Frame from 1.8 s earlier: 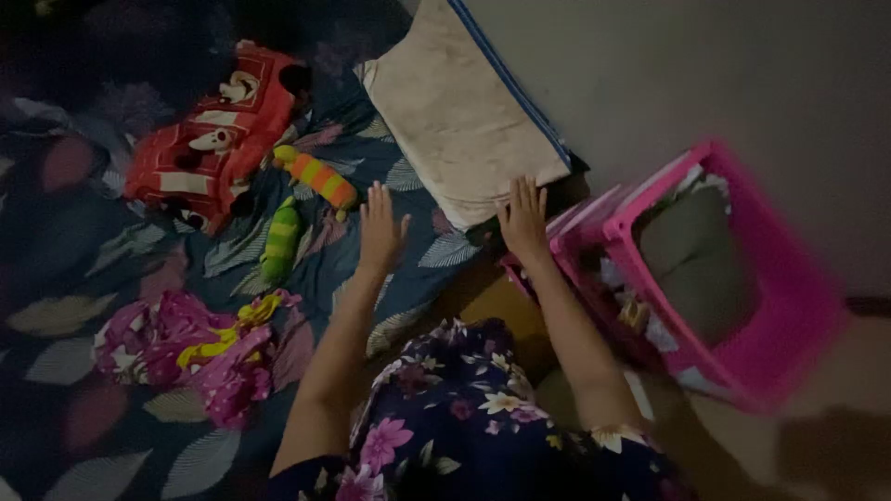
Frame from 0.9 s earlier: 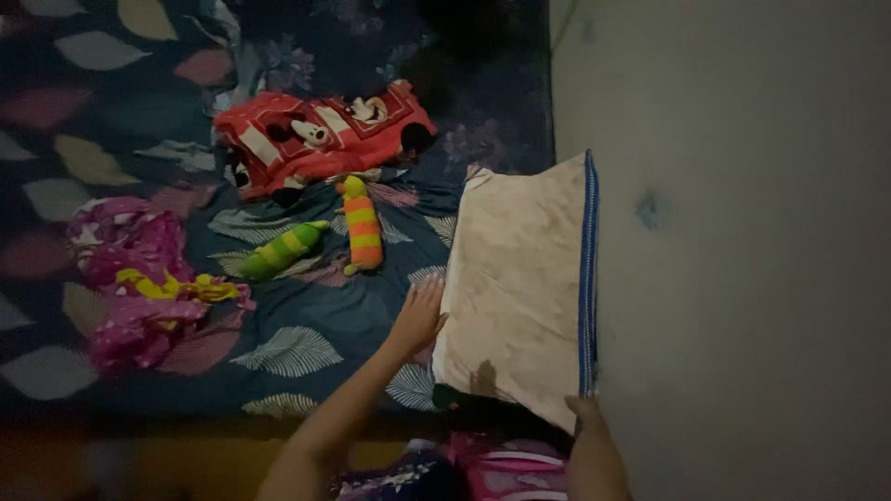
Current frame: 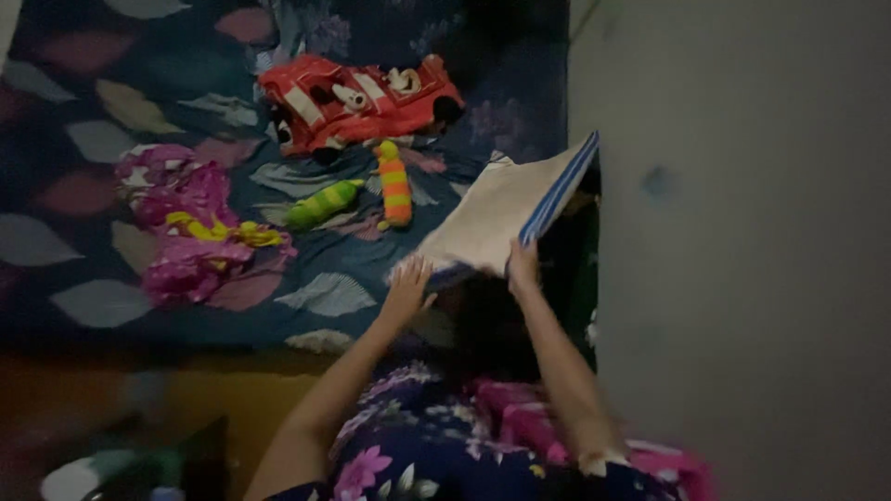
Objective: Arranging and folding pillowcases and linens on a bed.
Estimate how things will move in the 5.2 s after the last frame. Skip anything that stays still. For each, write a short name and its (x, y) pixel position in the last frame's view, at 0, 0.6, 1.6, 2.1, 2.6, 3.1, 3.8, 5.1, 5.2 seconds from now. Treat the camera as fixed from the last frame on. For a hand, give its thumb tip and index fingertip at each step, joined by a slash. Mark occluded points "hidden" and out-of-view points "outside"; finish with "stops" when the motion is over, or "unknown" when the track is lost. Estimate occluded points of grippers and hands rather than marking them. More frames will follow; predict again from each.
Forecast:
beige pillowcase with blue stripes: (498, 220) (400, 264) (375, 281) (339, 267) (341, 273) (333, 278) (367, 292) (392, 308) (389, 312)
left hand: (435, 295)/(429, 259) (337, 224)/(347, 213) (327, 265)/(338, 243) (387, 273)/(397, 256) (391, 298)/(395, 292) (386, 310)/(390, 293) (305, 269)/(291, 250) (352, 250)/(357, 241) (369, 273)/(377, 254)
right hand: (514, 238)/(525, 228) (516, 236)/(501, 235) (449, 263)/(449, 240) (428, 257)/(426, 245) (442, 251)/(441, 244) (426, 254)/(431, 247) (454, 309)/(451, 294) (429, 311)/(432, 293) (425, 308)/(429, 289)

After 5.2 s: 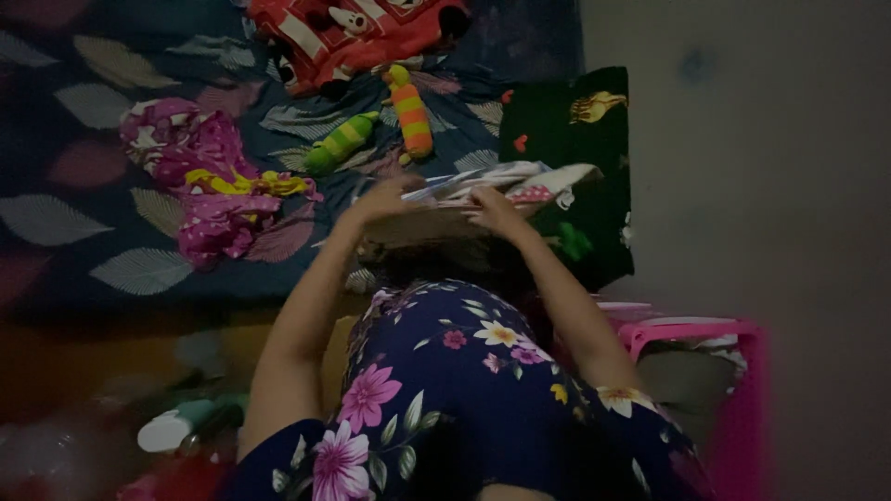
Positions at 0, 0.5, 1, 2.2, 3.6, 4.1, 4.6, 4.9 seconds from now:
beige pillowcase with blue stripes: (443, 223) (433, 211) (354, 227) (336, 216) (443, 213) (464, 196) (464, 186) (451, 193)
flat cream pillow with pink and navy print: (522, 195) (447, 200) (381, 198) (381, 163) (453, 188) (447, 139) (446, 139) (421, 152)
left hand: (417, 186)/(420, 167) (410, 223)/(413, 214) (419, 195)/(431, 171) (443, 157)/(439, 134) (386, 216)/(390, 198) (360, 162)/(355, 156) (326, 176)/(320, 168) (338, 149)/(328, 111)
right hand: (472, 219)/(473, 200) (500, 197)/(488, 179) (506, 149)/(512, 139) (500, 141)/(523, 102) (446, 208)/(442, 192) (487, 150)/(488, 134) (501, 133)/(518, 102) (459, 161)/(454, 136)

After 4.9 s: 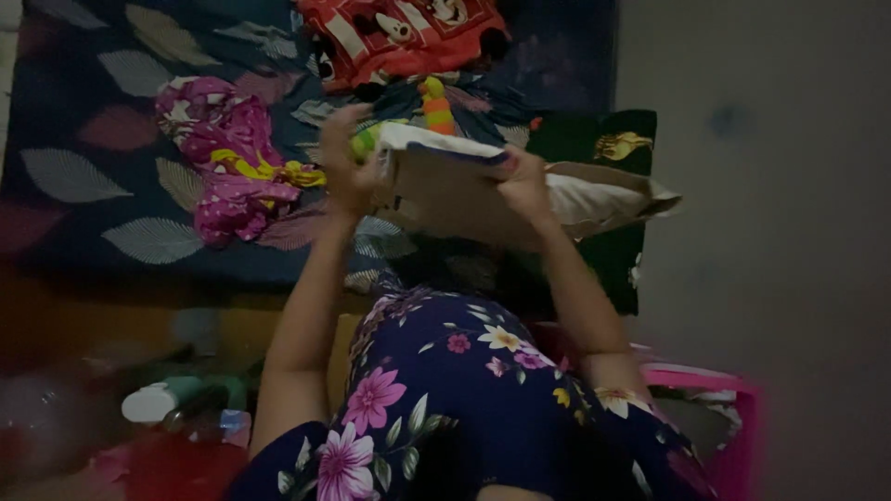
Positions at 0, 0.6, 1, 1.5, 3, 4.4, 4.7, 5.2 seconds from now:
beige pillowcase with blue stripes: (480, 212) (465, 223) (465, 224) (407, 217) (378, 222) (467, 231) (480, 225) (501, 219)
flat cream pillow with pink and navy print: (457, 167) (472, 191) (470, 196) (391, 190) (375, 196) (460, 207) (459, 180) (488, 162)
left hand: (379, 153)/(377, 116) (412, 179)/(421, 161) (404, 192)/(407, 181) (466, 206)/(460, 201) (456, 205)/(465, 180) (427, 207)/(431, 200) (364, 157)/(369, 150) (376, 145)/(376, 133)
right hand: (492, 181)/(491, 156) (509, 228)/(518, 188) (552, 208)/(553, 193) (482, 197)/(479, 190) (510, 207)/(505, 143) (459, 219)/(465, 207) (490, 189)/(503, 182) (522, 189)/(538, 163)

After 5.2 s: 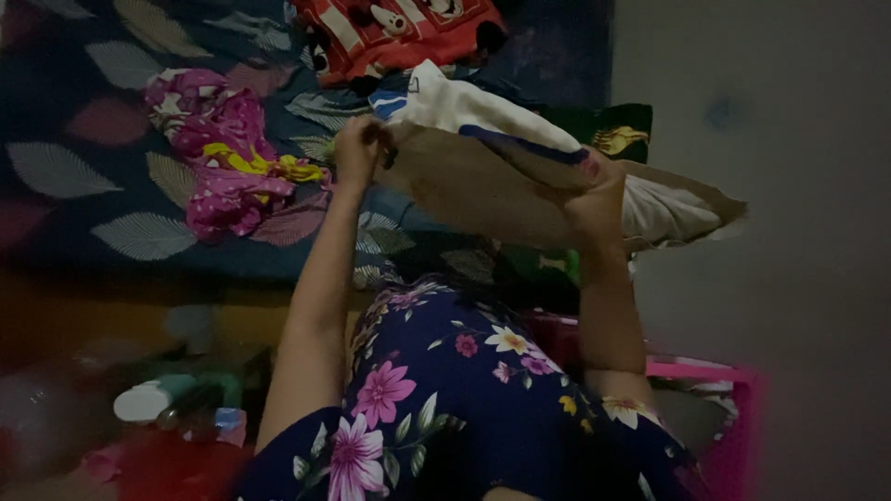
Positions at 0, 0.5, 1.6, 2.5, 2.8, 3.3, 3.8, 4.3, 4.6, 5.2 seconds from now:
beige pillowcase with blue stripes: (501, 212) (502, 223) (466, 231) (427, 206) (449, 199) (444, 215) (396, 222) (441, 217) (473, 234) (509, 224)
flat cream pillow with pink and navy print: (494, 150) (502, 154) (457, 198) (411, 173) (413, 179) (423, 172) (393, 188) (431, 185) (471, 207) (475, 207)
left hand: (375, 135)/(375, 123) (399, 140)/(376, 87) (403, 181)/(406, 164) (452, 180)/(444, 144) (454, 193)/(440, 159) (449, 173)/(440, 125) (482, 190)/(478, 155) (343, 212)/(344, 184) (401, 211)/(408, 199) (425, 206)/(432, 190)
right hand: (528, 178)/(544, 152) (533, 174)/(546, 150) (536, 217)/(540, 202) (529, 162)/(522, 166) (547, 157)/(549, 155) (569, 170)/(580, 162) (520, 168)/(516, 142) (535, 157)/(526, 152) (589, 190)/(588, 188) (467, 220)/(465, 193)

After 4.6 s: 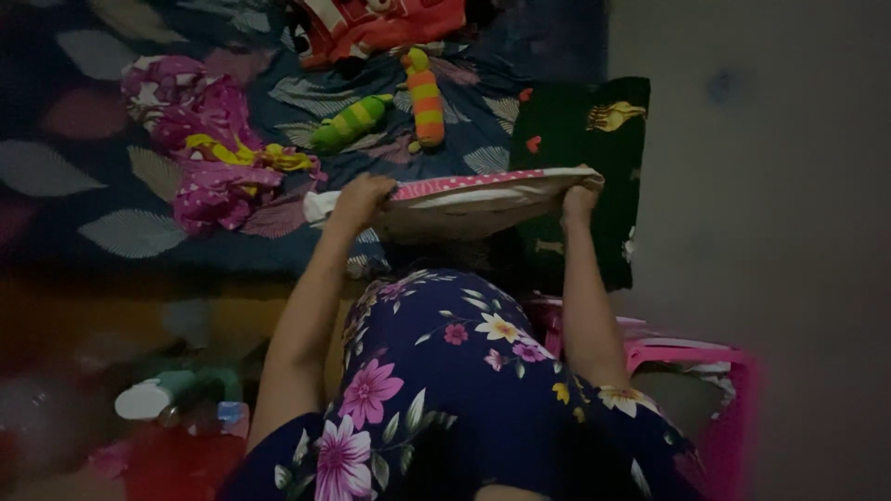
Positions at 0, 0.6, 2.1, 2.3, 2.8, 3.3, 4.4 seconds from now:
beige pillowcase with blue stripes: (459, 223) (495, 212) (497, 230) (505, 231) (335, 174) (173, 138) (273, 63)
flat cream pillow with pink and navy print: (457, 195) (460, 196) (531, 161) (516, 165) (554, 144) (467, 161) (474, 180)
left hand: (384, 203)/(390, 191) (408, 197)/(414, 180) (342, 165)/(316, 125) (366, 172)/(378, 130) (403, 165)/(403, 140) (434, 157)/(439, 138) (221, 65)/(222, 40)
right hand: (578, 172)/(577, 170) (453, 209)/(449, 181) (629, 176)/(658, 163) (578, 171)/(591, 175) (690, 114)/(684, 113) (547, 149)/(622, 100) (560, 224)/(569, 210)

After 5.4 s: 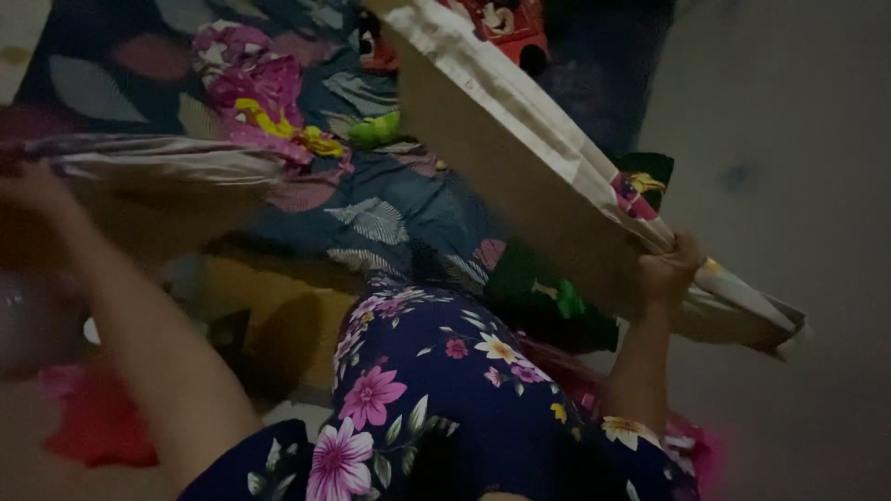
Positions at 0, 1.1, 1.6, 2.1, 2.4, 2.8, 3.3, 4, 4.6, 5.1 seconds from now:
beige pillowcase with blue stripes: (146, 188) (189, 247) outside outside outside outside outside outside outside outside
flat cream pillow with pink and navy print: (564, 195) (314, 154) (184, 138) (107, 103) (30, 66) outside outside outside outside outside
left hand: (7, 141)/outside (106, 244)/(103, 223) outside outside outside outside outside outside outside outside
right hand: (651, 235)/(660, 232) (354, 143)/(359, 137) (206, 123)/(215, 112) (134, 80)/(112, 50) (48, 46)/(39, 19) (15, 6)/outside outside outside outside outside

